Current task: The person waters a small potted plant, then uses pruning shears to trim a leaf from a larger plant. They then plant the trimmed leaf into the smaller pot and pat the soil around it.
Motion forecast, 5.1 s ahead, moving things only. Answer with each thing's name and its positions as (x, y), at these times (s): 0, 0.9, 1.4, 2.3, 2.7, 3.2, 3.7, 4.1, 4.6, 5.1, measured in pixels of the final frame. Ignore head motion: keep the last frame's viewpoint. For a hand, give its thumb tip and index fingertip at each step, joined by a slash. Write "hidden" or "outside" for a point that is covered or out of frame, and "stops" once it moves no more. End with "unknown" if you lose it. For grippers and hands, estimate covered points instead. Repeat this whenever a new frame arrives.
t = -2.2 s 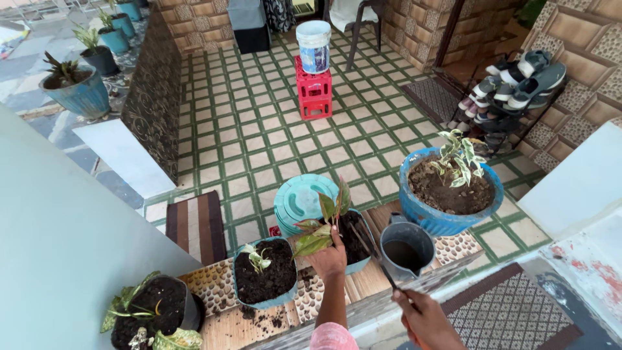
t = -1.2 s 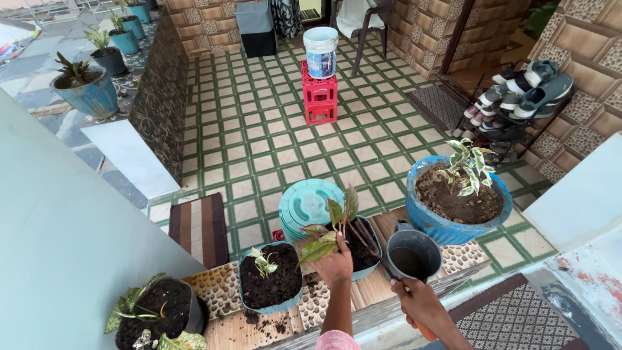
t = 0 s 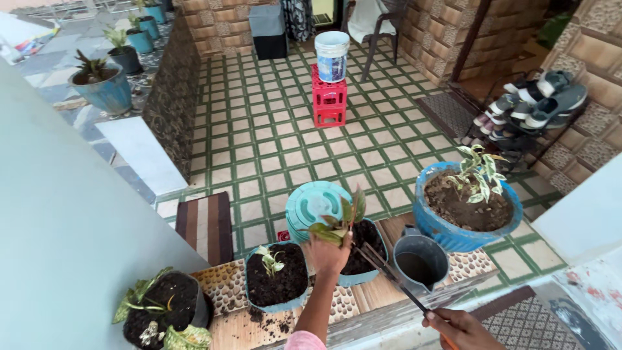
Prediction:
hand rake with orange handle: (414, 299) (401, 298) (405, 281) (422, 253) (424, 253) (406, 264) (408, 256) (410, 250) (416, 244) (419, 243)
left hand: (350, 232)/(326, 223) (341, 232)/(335, 232) (342, 234)/(330, 232) stops
right hand: (433, 318)/(429, 328) (416, 311)/(421, 317) (426, 288)/(433, 292) (441, 256)/(441, 248) (447, 258)/(448, 254) (427, 264)/(430, 260) (428, 257)/(431, 252) (427, 252)/(432, 246) (438, 243)/(440, 237) (439, 245)/(438, 232)

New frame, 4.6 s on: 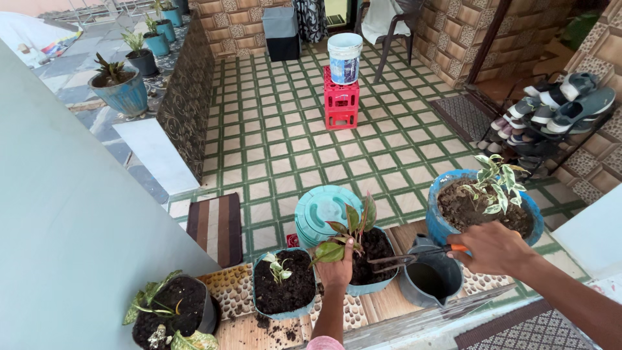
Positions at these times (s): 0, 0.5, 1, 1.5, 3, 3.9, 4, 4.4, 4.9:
hand rake with orange handle: (430, 253) (434, 252) (438, 256) (436, 295) (368, 291) (376, 298) (377, 298) (392, 295) (391, 295)
left hand: (352, 240)/(340, 241) (351, 240)/(339, 240) (353, 239)/(340, 242) (367, 236)/(342, 234) (318, 246)/(323, 245) (315, 239)/(320, 234) (315, 243)/(323, 236) (317, 240)/(326, 237) (337, 249)/(335, 251)
right hand: (453, 253)/(456, 246) (455, 255)/(453, 240) (461, 269)/(463, 272) (459, 310)/(458, 306) (375, 311)/(373, 305) (389, 323)/(387, 315) (392, 323)/(389, 313) (413, 320)/(409, 308) (410, 316)/(407, 308)

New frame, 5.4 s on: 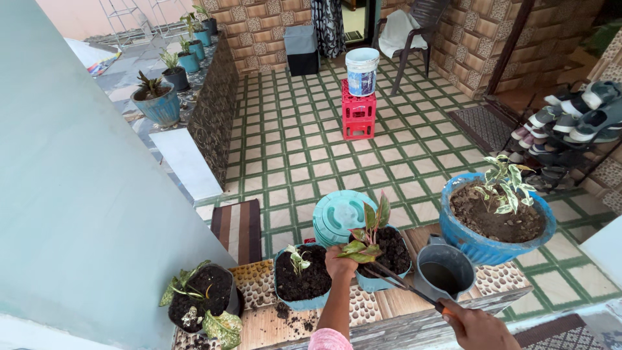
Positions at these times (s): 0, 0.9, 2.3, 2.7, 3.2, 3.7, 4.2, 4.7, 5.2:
hand rake with orange handle: (421, 295) (399, 295) (419, 295) (398, 290) (383, 285) (383, 288) (380, 293) (385, 292) (386, 296)
left hand: (356, 255)/(349, 253) (355, 253)/(346, 253) (354, 251)/(349, 253) (351, 261)/(341, 256) (337, 241)/(341, 240) (331, 241)/(331, 244) (329, 250)/(331, 248) (331, 252)/(333, 252) (327, 248)/(330, 248)
right hand: (448, 315)/(443, 297) (414, 316)/(412, 318) (435, 310)/(432, 301) (409, 312)/(407, 307) (392, 307)/(391, 294) (391, 307)/(392, 298) (390, 317)/(389, 308) (393, 314)/(394, 311) (396, 320)/(393, 313)

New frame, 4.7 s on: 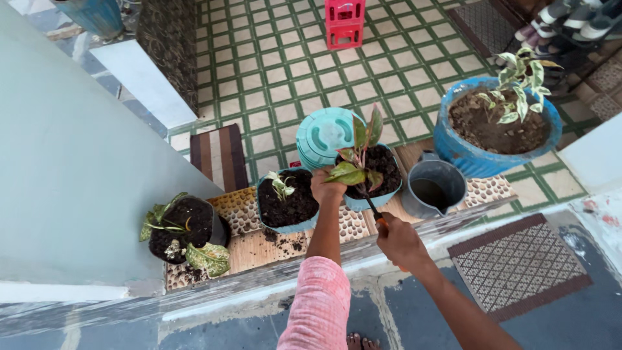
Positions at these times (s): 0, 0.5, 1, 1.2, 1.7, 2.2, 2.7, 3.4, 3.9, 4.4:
hand rake with orange handle: (372, 206) (373, 209) (372, 208) (373, 210) (379, 213) (374, 203) (388, 202) (399, 206) (397, 208) (395, 198)
left hand: (317, 171)/(319, 171) (312, 168)/(316, 167) (316, 171)/(325, 186) (314, 173)/(318, 172) (315, 173)/(320, 169) (314, 168)/(322, 181) (315, 169)/(319, 179) (339, 177)/(328, 179) (339, 181)/(329, 181) (350, 181)/(343, 169)
right hand: (380, 225)/(380, 222) (383, 231)/(379, 224) (380, 228)/(376, 222) (382, 228)/(379, 224) (389, 230)/(387, 225) (384, 224)/(382, 224) (405, 215)/(403, 218) (418, 223)/(416, 216) (414, 234)/(412, 222) (417, 215)/(402, 215)

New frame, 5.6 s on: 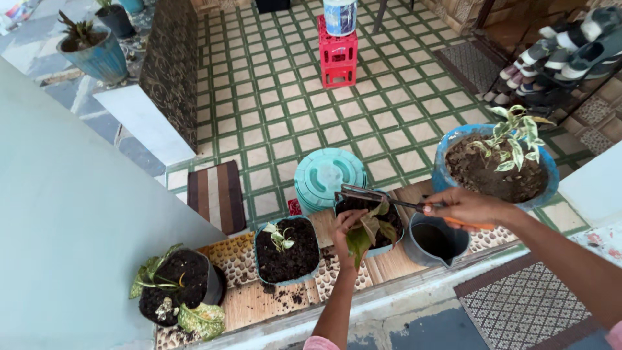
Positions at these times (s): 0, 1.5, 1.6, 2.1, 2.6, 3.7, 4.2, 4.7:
hand rake with orange handle: (408, 205) (401, 217) (401, 217) (405, 216) (406, 213) (432, 234) (427, 213) (380, 259)
left hand: (366, 223)/(364, 210) (368, 227)/(364, 212) (366, 225)/(364, 212) (366, 227)/(363, 213) (363, 225)/(362, 215) (362, 221)/(359, 213) (368, 219)/(338, 195) (368, 234)/(351, 216)
right hand: (427, 210)/(419, 206) (421, 227)/(419, 218) (420, 227)/(417, 216) (424, 227)/(419, 217) (426, 220)/(426, 212) (450, 239)/(444, 241) (447, 240)/(436, 236) (397, 303)/(399, 268)

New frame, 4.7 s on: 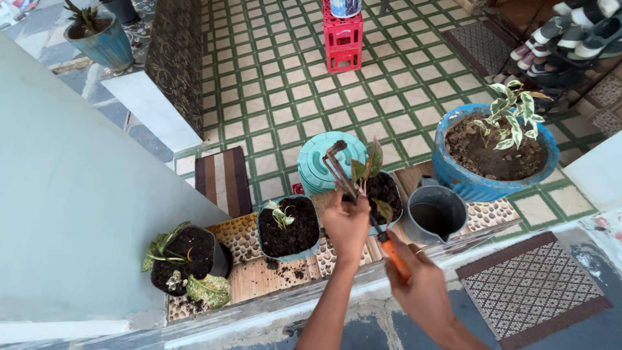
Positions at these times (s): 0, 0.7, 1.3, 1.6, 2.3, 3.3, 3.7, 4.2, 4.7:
hand rake with orange handle: (373, 223) (343, 279) (365, 266) (362, 264) (348, 273) (345, 288) (344, 273) (337, 246) (335, 236)
left hand: (363, 201)/(347, 184) (342, 244)/(343, 232) (366, 236)/(364, 219) (361, 236)/(356, 217) (344, 241)/(335, 222) (342, 261)/(326, 245) (340, 255)/(336, 244) (341, 245)/(334, 236) (343, 244)/(338, 237)
right hand: (388, 261)/(390, 229) (349, 204)/(351, 190) (373, 184)/(370, 182) (378, 185)/(379, 181) (374, 234)/(369, 230) (352, 311)/(347, 309) (348, 287)/(349, 287) (338, 261)/(340, 256) (339, 250)/(338, 249)

